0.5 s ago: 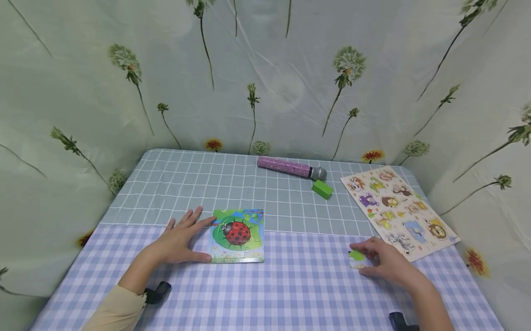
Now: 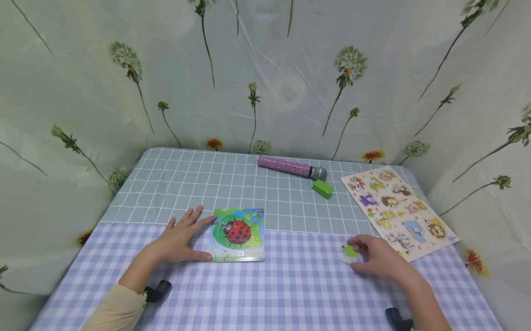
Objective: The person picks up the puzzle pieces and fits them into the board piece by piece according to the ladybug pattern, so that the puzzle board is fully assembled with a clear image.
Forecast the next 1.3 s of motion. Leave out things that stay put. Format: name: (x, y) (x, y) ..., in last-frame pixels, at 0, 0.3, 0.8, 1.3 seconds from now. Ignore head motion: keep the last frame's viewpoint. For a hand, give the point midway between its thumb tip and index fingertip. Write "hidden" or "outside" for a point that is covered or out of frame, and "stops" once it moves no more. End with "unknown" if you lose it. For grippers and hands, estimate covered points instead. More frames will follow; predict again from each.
green and white puzzle piece: (349, 254) (335, 248) (307, 245) (278, 246)
right hand: (347, 259) (333, 253) (306, 247) (277, 248)

